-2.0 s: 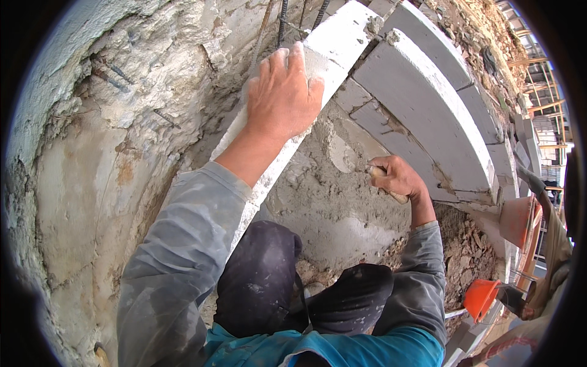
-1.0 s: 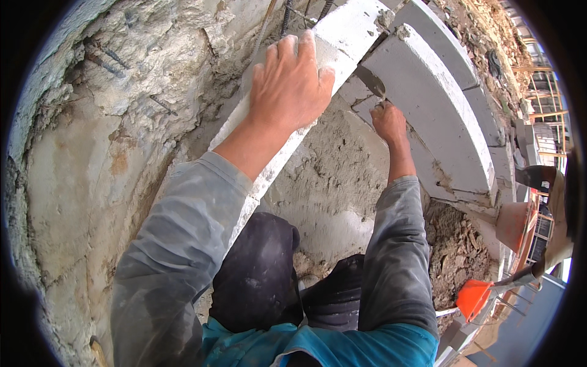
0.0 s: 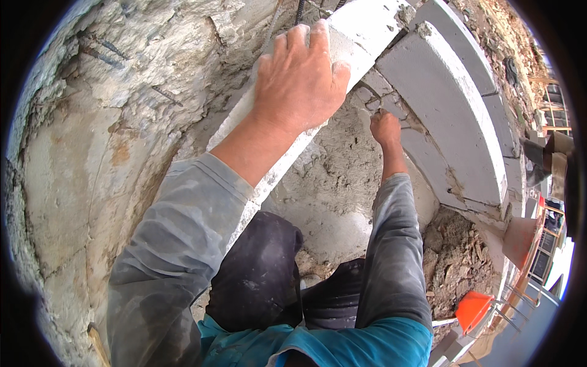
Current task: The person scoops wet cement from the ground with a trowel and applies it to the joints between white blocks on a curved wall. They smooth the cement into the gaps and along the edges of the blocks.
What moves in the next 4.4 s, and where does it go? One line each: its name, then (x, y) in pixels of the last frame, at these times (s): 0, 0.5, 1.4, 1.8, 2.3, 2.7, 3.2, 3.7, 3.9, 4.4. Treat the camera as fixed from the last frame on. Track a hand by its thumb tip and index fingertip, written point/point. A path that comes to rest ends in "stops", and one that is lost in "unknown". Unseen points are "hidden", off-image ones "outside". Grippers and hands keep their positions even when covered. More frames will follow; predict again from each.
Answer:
metal trowel with wooden handle: (376, 103) (397, 89) (385, 102) (356, 127) (380, 141) (343, 143) (317, 158) (433, 67) (424, 39) (420, 37)
left hand: (337, 64)/(313, 24) (336, 64)/(313, 23) (336, 63)/(313, 22) (333, 59)/(313, 19) (328, 53)/(309, 15) (332, 54)/(313, 16) (333, 59)/(310, 19) stops
right hand: (373, 118)/(379, 116) (392, 108)/(399, 102) (379, 124)/(384, 122) (352, 138)/(355, 142) (366, 153)/(370, 154) (341, 160)/(342, 161) (317, 166)/(313, 172) (421, 86)/(409, 82) (412, 39)/(406, 39) (398, 36)/(390, 36)

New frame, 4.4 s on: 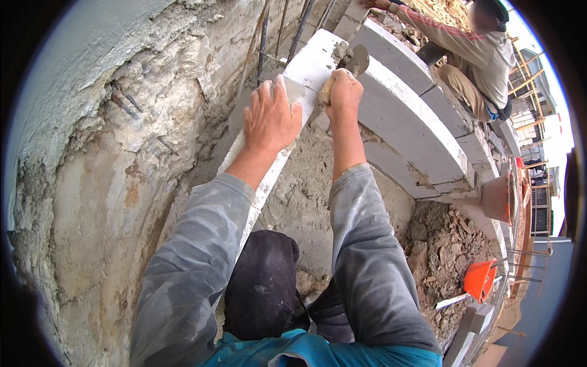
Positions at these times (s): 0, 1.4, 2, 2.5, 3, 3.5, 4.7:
metal trowel with wooden handle: (352, 67) (314, 175) (296, 186) (363, 68) (356, 65) (348, 65) (341, 161)
right hand: (336, 72)/(331, 74) (309, 191)/(311, 192) (300, 196)/(294, 197) (352, 79)/(347, 77) (337, 70)/(332, 72) (340, 84)/(335, 85) (336, 174)/(339, 174)

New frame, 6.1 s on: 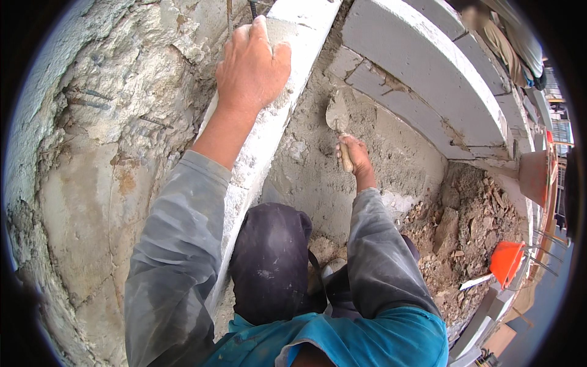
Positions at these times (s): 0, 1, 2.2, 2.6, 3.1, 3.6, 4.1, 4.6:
metal trowel with wooden handle: (338, 124) outside (370, 46) (385, 114) (361, 143) (341, 154) (317, 153) outside
right hand: (342, 139)/(339, 140) (367, 16)/(363, 21) (362, 71)/(371, 62) (381, 129)/(386, 131) (359, 148)/(359, 156) (343, 160)/(344, 167) (327, 162)/(320, 165) (370, 13)/(363, 17)

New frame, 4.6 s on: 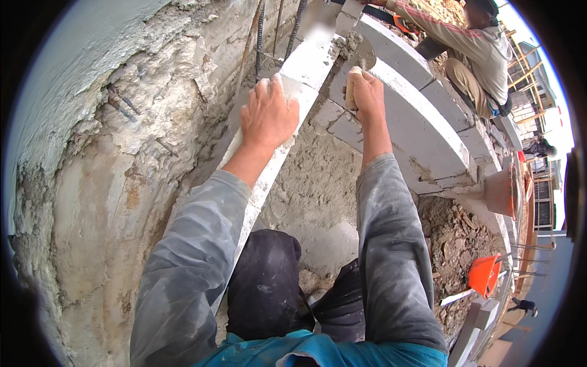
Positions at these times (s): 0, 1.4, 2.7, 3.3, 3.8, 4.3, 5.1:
metal trowel with wooden handle: (361, 63) (361, 65) (355, 196) (341, 194) (353, 118) (378, 89) (373, 214)
left hand: (291, 99)/(270, 76) (293, 102)/(271, 78) (279, 95)/(260, 70) (283, 100)/(265, 75) (289, 100)/(269, 76) (287, 101)/(268, 78) (276, 93)/(261, 71)
right hand: (352, 75)/(346, 77) (380, 68)/(375, 65) (361, 203)/(363, 207) (368, 194)/(366, 190) (360, 139)/(365, 129) (374, 115)/(379, 115) (377, 223)/(379, 225)

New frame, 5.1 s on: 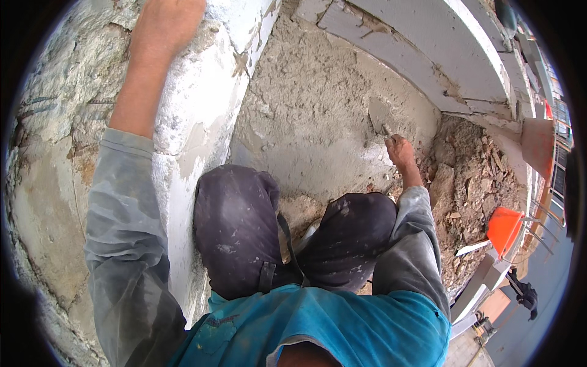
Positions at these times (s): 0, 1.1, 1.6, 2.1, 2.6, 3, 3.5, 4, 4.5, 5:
metal trowel with wooden handle: (383, 127) (340, 148) (343, 82) outside outside outside outside (333, 15) (322, 28) (323, 61)
right hand: (389, 138)/(392, 140) (354, 164)/(356, 161) (369, 78)/(372, 79) (361, 8)/(371, 6) outside (328, 4)/(335, 13) (318, 12)/(327, 18) (328, 32)/(337, 36) (320, 44)/(329, 47) (323, 63)/(326, 70)

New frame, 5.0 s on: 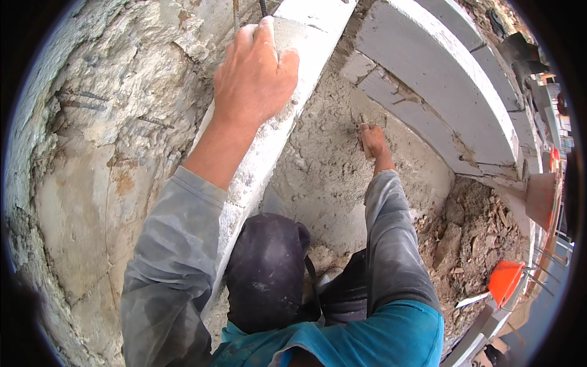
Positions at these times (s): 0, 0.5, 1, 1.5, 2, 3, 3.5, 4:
metal trowel with wooden handle: (360, 122) (396, 156) (321, 151) (298, 167) (352, 187) (438, 122) (400, 138) (362, 180)
left hand: (285, 51)/(257, 22) (285, 49)/(259, 17) (281, 40)/(261, 20) (275, 40)/(254, 20) (285, 38)/(264, 21) (287, 43)/(267, 27) (279, 39)/(254, 16) (284, 36)/(260, 15)
right hand: (361, 124)/(362, 131) (394, 155)/(385, 156) (330, 165)/(334, 166) (297, 179)/(300, 181) (374, 195)/(377, 190) (434, 141)/(441, 139) (403, 148)/(409, 150) (365, 186)/(372, 189)

